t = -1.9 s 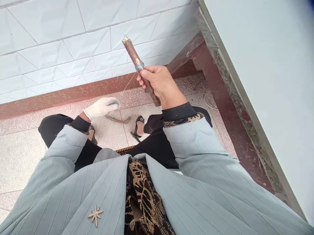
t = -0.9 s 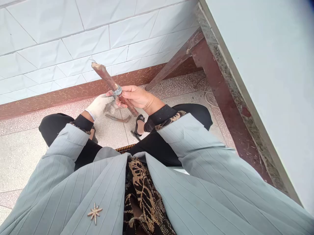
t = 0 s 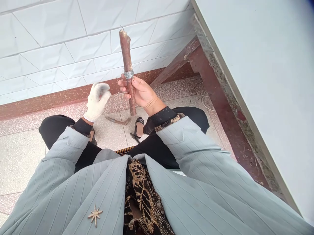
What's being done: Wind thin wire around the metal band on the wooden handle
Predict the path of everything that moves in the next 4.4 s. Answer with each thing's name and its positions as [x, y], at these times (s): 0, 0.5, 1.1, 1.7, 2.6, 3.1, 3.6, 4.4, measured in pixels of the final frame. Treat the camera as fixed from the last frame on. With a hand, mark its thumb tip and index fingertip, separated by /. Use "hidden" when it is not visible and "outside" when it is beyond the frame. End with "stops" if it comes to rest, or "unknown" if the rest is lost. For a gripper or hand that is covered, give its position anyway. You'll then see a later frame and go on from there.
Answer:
wooden handle with metal band: [129, 76] [127, 78] [126, 80] [132, 76] [184, 44] [135, 61] [107, 83] [117, 85]
coil of thin wire: [103, 91] [107, 95] [108, 97] [104, 96] [94, 109] [80, 111] [101, 98] [101, 106]
left hand: [108, 92]/[109, 90] [111, 97]/[114, 98] [111, 87]/[106, 95] [101, 83]/[110, 93] [97, 110]/[101, 108] [81, 109]/[79, 103] [109, 88]/[110, 93] [102, 105]/[105, 104]
right hand: [126, 74]/[113, 76] [125, 74]/[115, 77] [122, 77]/[115, 79] [128, 70]/[120, 73] [174, 41]/[156, 57] [129, 62]/[125, 57] [102, 84]/[99, 82] [113, 88]/[115, 92]

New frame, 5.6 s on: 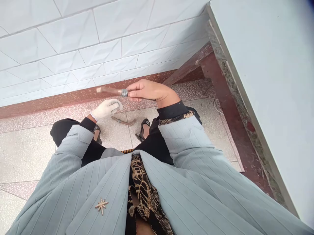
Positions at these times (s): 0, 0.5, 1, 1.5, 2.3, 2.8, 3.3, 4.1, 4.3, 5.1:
wooden handle with metal band: [132, 93] [133, 109] [134, 86] [128, 99] [136, 82] [135, 109] [135, 84] [135, 85] [136, 102] [135, 106]
coil of thin wire: [116, 106] [114, 109] [118, 107] [112, 106] [114, 101] [114, 106] [119, 108] [119, 106] [114, 103] [113, 104]
left hand: [120, 105]/[120, 109] [116, 107]/[117, 110] [120, 107]/[121, 111] [116, 104]/[117, 107] [115, 101]/[116, 105] [116, 106]/[117, 108] [121, 108]/[121, 111] [120, 106]/[121, 109] [116, 104]/[117, 106] [115, 105]/[116, 106]
right hand: [123, 99]/[127, 102] [132, 113]/[135, 114] [129, 88]/[131, 91] [123, 104]/[128, 105] [129, 84]/[133, 89] [133, 112]/[135, 114] [131, 86]/[132, 89] [130, 88]/[132, 90] [133, 105]/[134, 107] [132, 109]/[134, 111]

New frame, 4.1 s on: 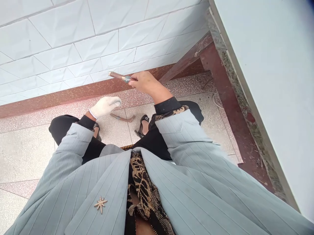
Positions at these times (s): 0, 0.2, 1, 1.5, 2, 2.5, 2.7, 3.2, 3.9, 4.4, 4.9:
wooden handle with metal band: [132, 81] [134, 98] [133, 102] [128, 82] [130, 108] [137, 78] [135, 96] [132, 79] [130, 92] [132, 106] [134, 75]
coil of thin wire: [117, 103] [112, 100] [111, 101] [112, 98] [111, 101] [118, 104] [110, 99] [113, 100] [111, 100] [110, 98] [115, 100]
left hand: [118, 103]/[119, 106] [113, 100]/[115, 103] [113, 101]/[114, 103] [114, 99]/[115, 103] [112, 102]/[112, 105] [118, 104]/[119, 107] [111, 99]/[114, 101] [115, 100]/[115, 104] [114, 100]/[114, 104] [111, 98]/[113, 100] [116, 100]/[117, 103]
right hand: [128, 83]/[130, 86] [131, 101]/[133, 103] [130, 106]/[132, 108] [123, 86]/[123, 90] [130, 112]/[132, 114] [133, 80]/[133, 83] [133, 99]/[135, 101] [128, 82]/[128, 87] [127, 96]/[129, 99] [130, 109]/[133, 111] [129, 80]/[130, 84]

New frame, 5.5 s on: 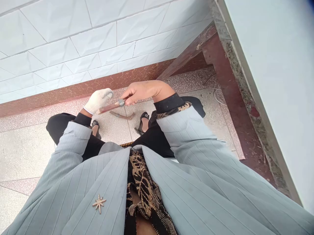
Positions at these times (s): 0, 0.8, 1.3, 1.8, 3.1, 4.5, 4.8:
wooden handle with metal band: [128, 100] [128, 92] [132, 118] [122, 102] [118, 91] [122, 96] [128, 90]
coil of thin wire: [108, 96] [110, 99] [113, 116] [111, 118] [106, 102] [109, 105] [114, 109]
left hand: [110, 95]/[113, 98] [113, 99]/[114, 101] [115, 117]/[114, 118] [113, 118]/[113, 120] [109, 103]/[110, 106] [110, 104]/[112, 107] [115, 110]/[115, 112]
right hand: [124, 104]/[127, 106] [119, 95]/[124, 97] [127, 123]/[131, 121] [118, 103]/[120, 105] [112, 98]/[118, 100] [115, 101]/[119, 104] [123, 93]/[126, 96]

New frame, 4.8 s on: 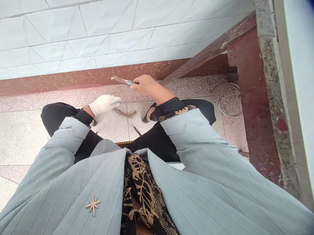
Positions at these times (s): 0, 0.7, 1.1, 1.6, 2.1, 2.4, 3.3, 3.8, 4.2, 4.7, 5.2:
wooden handle with metal band: [135, 84] [138, 81] [132, 108] [135, 97] [138, 75] [137, 85] [135, 94] [142, 68] [139, 94] [137, 77] [132, 104]
coil of thin wire: [116, 103] [115, 101] [111, 99] [115, 104] [113, 93] [118, 101] [117, 102] [115, 98] [115, 98] [116, 98] [113, 99]
left hand: [117, 104]/[118, 106] [117, 101]/[117, 104] [112, 99]/[112, 101] [117, 106]/[117, 108] [116, 94]/[117, 98] [119, 102]/[120, 105] [119, 103]/[118, 107] [117, 99]/[117, 103] [115, 98]/[117, 101] [117, 98]/[118, 102] [115, 101]/[115, 104]
right hand: [129, 87]/[132, 90] [133, 84]/[135, 88] [129, 113]/[134, 112] [130, 101]/[133, 102] [130, 73]/[136, 79] [132, 88]/[135, 90] [131, 97]/[134, 99] [132, 73]/[136, 80] [133, 98]/[137, 99] [128, 80]/[130, 86] [130, 108]/[132, 110]

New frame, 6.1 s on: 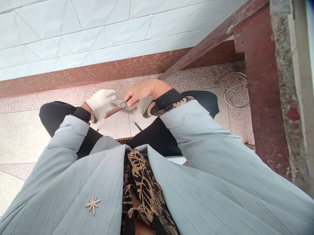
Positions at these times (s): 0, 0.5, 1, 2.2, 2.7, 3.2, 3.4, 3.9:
wooden handle with metal band: [130, 102] [136, 80] [131, 91] [132, 84] [132, 80] [133, 96] [132, 99] [135, 73]
coil of thin wire: [112, 95] [119, 101] [110, 94] [116, 98] [113, 91] [113, 96] [112, 94] [118, 96]
left hand: [115, 97]/[114, 100] [120, 102]/[119, 106] [113, 93]/[114, 97] [118, 98]/[118, 102] [116, 90]/[117, 96] [115, 96]/[115, 100] [113, 95]/[114, 98] [119, 97]/[119, 101]
right hand: [126, 107]/[132, 106] [129, 83]/[134, 84] [126, 94]/[129, 97] [129, 89]/[132, 90] [126, 84]/[129, 88] [130, 101]/[133, 99] [129, 104]/[132, 104] [128, 77]/[130, 82]

